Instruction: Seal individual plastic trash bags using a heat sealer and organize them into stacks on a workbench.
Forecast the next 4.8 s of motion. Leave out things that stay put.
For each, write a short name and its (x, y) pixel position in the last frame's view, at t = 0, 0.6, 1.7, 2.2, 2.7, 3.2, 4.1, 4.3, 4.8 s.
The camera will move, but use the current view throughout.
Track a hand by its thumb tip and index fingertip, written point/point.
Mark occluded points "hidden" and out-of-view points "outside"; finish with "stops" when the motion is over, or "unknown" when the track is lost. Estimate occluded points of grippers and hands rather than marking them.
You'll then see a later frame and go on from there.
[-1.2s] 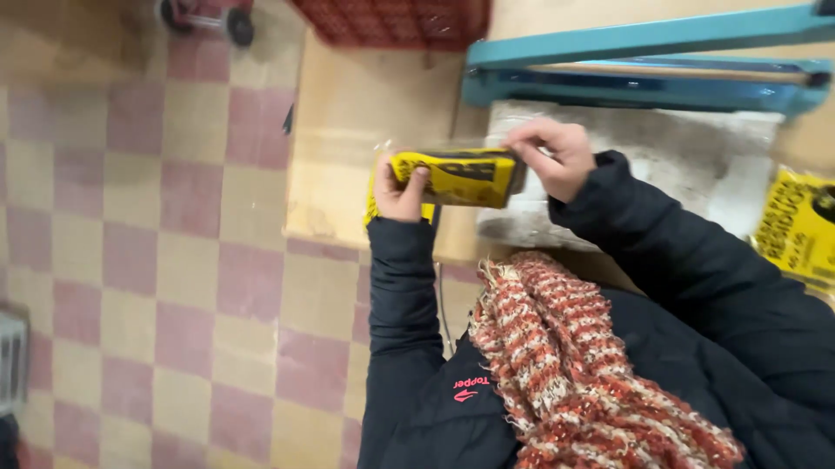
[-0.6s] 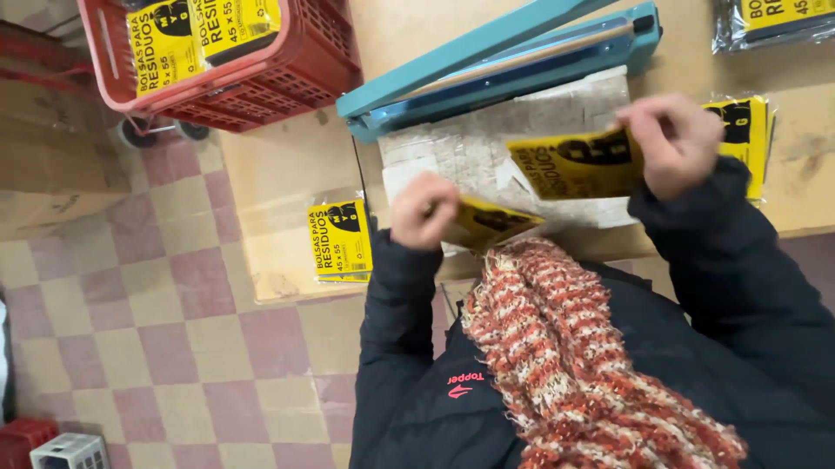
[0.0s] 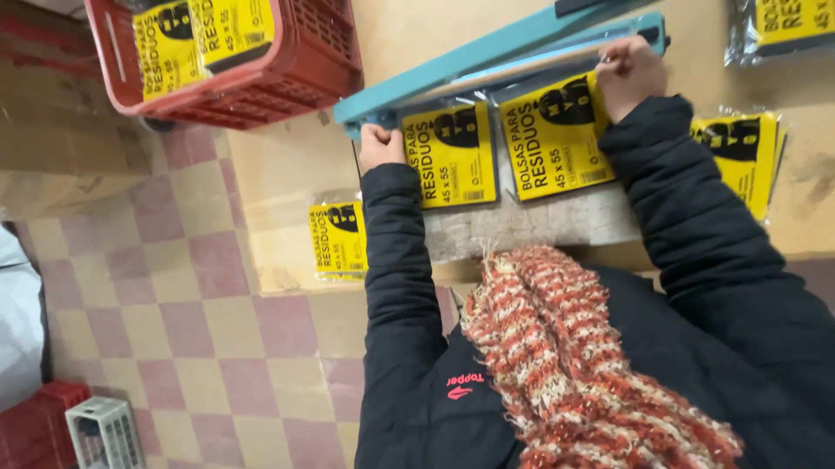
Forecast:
teal heat sealer with lever: (496, 52) (496, 52) (518, 49) (484, 79) (464, 104) (467, 108) (482, 85) (494, 81) (466, 56)
yellow trash bag packet: (446, 156) (446, 154) (453, 138) (438, 151) (435, 176) (435, 180) (436, 154) (440, 146) (445, 141)
yellow trash bag packet: (557, 137) (554, 134) (551, 140) (551, 140) (551, 140) (551, 140) (551, 140) (551, 140) (540, 103)
left hand: (396, 127)/(387, 133) (395, 125)/(383, 145) (467, 150)/(448, 146) (517, 189)/(513, 156) (474, 191)/(460, 170) (407, 187)/(386, 178) (424, 162)/(386, 148) (428, 151)/(390, 137) (429, 149)/(414, 144)
right hand: (603, 61)/(604, 58) (605, 65)/(616, 54) (528, 8)/outside (528, 56)/(555, 29) (512, 74)/(536, 50) (508, 82)/(532, 60) (510, 58)/(529, 42) (532, 28)/(539, 21) (558, 99)/(598, 71)

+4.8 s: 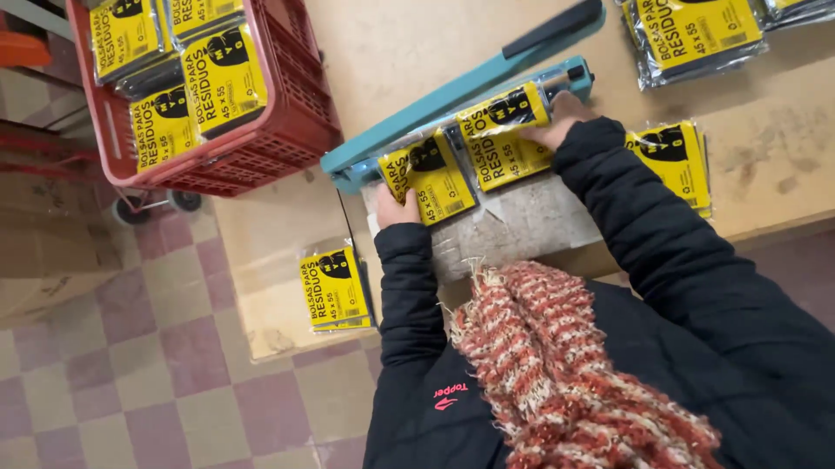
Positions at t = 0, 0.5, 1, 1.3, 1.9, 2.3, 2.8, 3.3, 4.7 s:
yellow trash bag packet: (506, 137) (451, 183) (596, 156) (570, 160) (624, 181) stops
yellow trash bag packet: (334, 287) (334, 287) (334, 287) (334, 287) (334, 287) (299, 287) (231, 309) (504, 272) (537, 187)
yellow trash bag packet: hidden hidden hidden hidden hidden hidden (308, 265) (467, 227) (444, 204)
left hand: (413, 189)/(398, 186) (432, 195)/(422, 183) (446, 195)/(437, 189) (446, 199)/(438, 192) (330, 269)/(310, 280) (343, 255)/(311, 261) (296, 256)/(277, 252) (411, 210)/(405, 198) (504, 247)/(490, 230)
right hand: (522, 132)/(552, 105) (482, 173)/(489, 151) (622, 159)/(635, 140) (596, 161)/(618, 142) (583, 150)/(584, 140) (478, 203)/(476, 195) (486, 206)/(483, 197) (492, 181)/(482, 175) (540, 190)/(541, 178)

